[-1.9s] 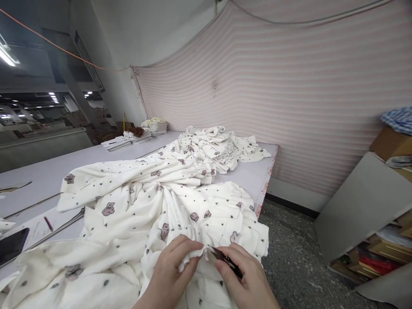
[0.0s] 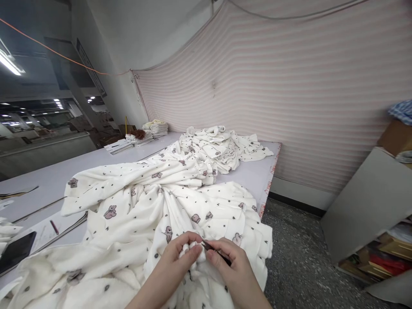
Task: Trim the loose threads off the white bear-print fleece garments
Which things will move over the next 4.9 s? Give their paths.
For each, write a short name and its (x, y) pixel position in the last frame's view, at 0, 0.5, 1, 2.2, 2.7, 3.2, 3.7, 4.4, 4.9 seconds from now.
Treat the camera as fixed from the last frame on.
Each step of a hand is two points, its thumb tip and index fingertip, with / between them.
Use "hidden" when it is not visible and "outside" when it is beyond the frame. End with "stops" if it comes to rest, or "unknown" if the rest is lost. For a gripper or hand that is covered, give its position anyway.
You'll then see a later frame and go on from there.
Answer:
black thread snips: (216, 251) (225, 250) (254, 220) (241, 243) (232, 251) (234, 253) (232, 246) (225, 238) (231, 250)
white bear-print fleece garment: (166, 246) (137, 240) (112, 235) stops
white bear-print fleece garment: (212, 218) (212, 218) (207, 235) (200, 225) (196, 226) (193, 226) (192, 225) (189, 224) (192, 227)
right hand: (208, 245)/(202, 247) (222, 248)/(218, 249) (248, 216)/(243, 215) (234, 242)/(230, 241) (227, 254)/(219, 246) (226, 254)/(218, 244) (223, 247)/(219, 238) (216, 235)/(218, 246) (217, 247)/(212, 245)

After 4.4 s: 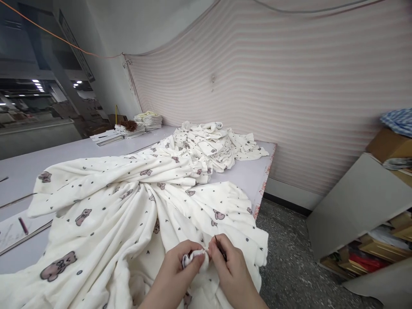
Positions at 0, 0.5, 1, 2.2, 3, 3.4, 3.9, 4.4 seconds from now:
black thread snips: (221, 248) (228, 262) (250, 256) (240, 297) (235, 297) (236, 299) (233, 291) (233, 277)
white bear-print fleece garment: (182, 233) (183, 237) (176, 245) (172, 264) (171, 264) (171, 263) (170, 264) (171, 260)
left hand: (206, 253)/(206, 257) (210, 258)/(216, 258) (221, 250)/(221, 229) (212, 288)/(219, 290) (208, 281)/(217, 283) (208, 288)/(216, 295) (208, 275)/(213, 282) (209, 288)/(212, 273)
right hand: (212, 245)/(213, 257) (212, 259)/(207, 256) (242, 251)/(240, 255) (230, 302)/(224, 285) (222, 292)/(213, 290) (220, 294)/(213, 297) (220, 297)/(217, 290) (216, 272)/(215, 282)

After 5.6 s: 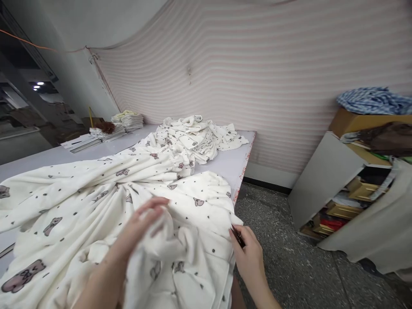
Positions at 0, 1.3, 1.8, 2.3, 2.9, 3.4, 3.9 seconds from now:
black thread snips: (238, 236) (228, 269) (227, 267) (222, 260) (210, 255) (204, 256) (214, 274)
white bear-print fleece garment: (154, 253) (166, 245) (160, 243) (155, 243) (148, 247) (145, 246) (140, 257)
left hand: (164, 205)/(163, 203) (195, 261)/(199, 265) (192, 262)/(198, 267) (200, 257)/(202, 256) (192, 259)/(196, 249) (188, 251)/(192, 248) (161, 287)/(175, 286)
right hand: (233, 230)/(231, 229) (217, 270)/(209, 263) (215, 269)/(210, 274) (214, 261)/(211, 250) (199, 249)/(198, 255) (192, 256)/(186, 255) (204, 275)/(198, 273)

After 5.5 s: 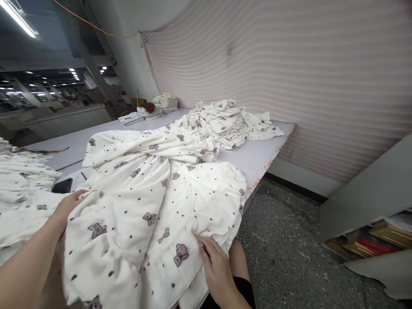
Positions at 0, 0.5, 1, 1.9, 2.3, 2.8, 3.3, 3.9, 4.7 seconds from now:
black thread snips: (205, 249) (224, 231) (249, 226) (232, 216) (226, 226) (237, 224) (231, 239) (233, 215) (212, 223)
white bear-print fleece garment: (113, 227) (55, 253) (135, 194) stops
white bear-print fleece garment: (190, 219) (190, 219) (206, 211) (201, 201) (197, 193) (199, 193) (198, 191) (197, 193) (181, 195)
left hand: (101, 190)/(94, 196) (38, 177)/(30, 187) (195, 227)/(199, 215) (218, 223)/(219, 223) (215, 218)/(215, 220) (212, 223)/(214, 224) (206, 229)/(211, 238) (217, 212)/(224, 204) (178, 205)/(179, 200)
right hand: (207, 248)/(199, 237) (219, 227)/(215, 219) (244, 222)/(238, 217) (223, 213)/(223, 216) (219, 225)/(217, 228) (222, 222)/(221, 213) (222, 240)/(219, 229) (226, 210)/(224, 213) (204, 219)/(203, 223)

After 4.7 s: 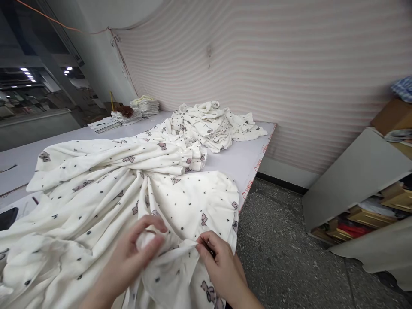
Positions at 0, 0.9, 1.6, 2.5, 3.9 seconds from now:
black thread snips: (209, 248) (200, 269) (192, 274) (190, 266) (206, 282)
white bear-print fleece garment: (164, 245) (130, 254) (130, 252) (127, 252) (130, 258)
left hand: (165, 236)/(166, 228) (158, 287)/(167, 275) (167, 264)/(173, 266) (166, 255)/(172, 259) (163, 282)/(167, 285)
right hand: (199, 245)/(198, 250) (192, 271)/(187, 269) (183, 276)/(180, 263) (181, 267)/(177, 255) (184, 282)/(185, 290)

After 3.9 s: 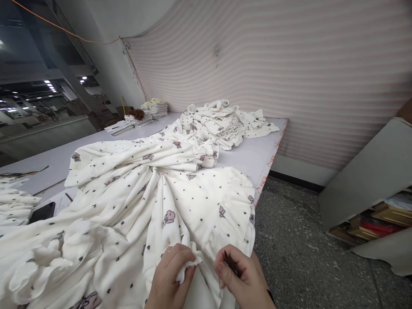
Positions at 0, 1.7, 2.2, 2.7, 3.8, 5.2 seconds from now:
black thread snips: (232, 264) (223, 254) (185, 261) (263, 234) (254, 225) (253, 212)
white bear-print fleece garment: (169, 236) (164, 242) (128, 237) (101, 232) (135, 203) (135, 203)
white bear-print fleece garment: (216, 204) (216, 204) (188, 234) (185, 244) (194, 222) (197, 222)
left hand: (192, 264)/(195, 266) (165, 231)/(162, 240) unknown
right hand: (211, 263)/(212, 271) (216, 248)/(213, 246) (191, 272)/(180, 253) (254, 232)/(249, 220) (247, 223)/(241, 217) (247, 211)/(246, 206)

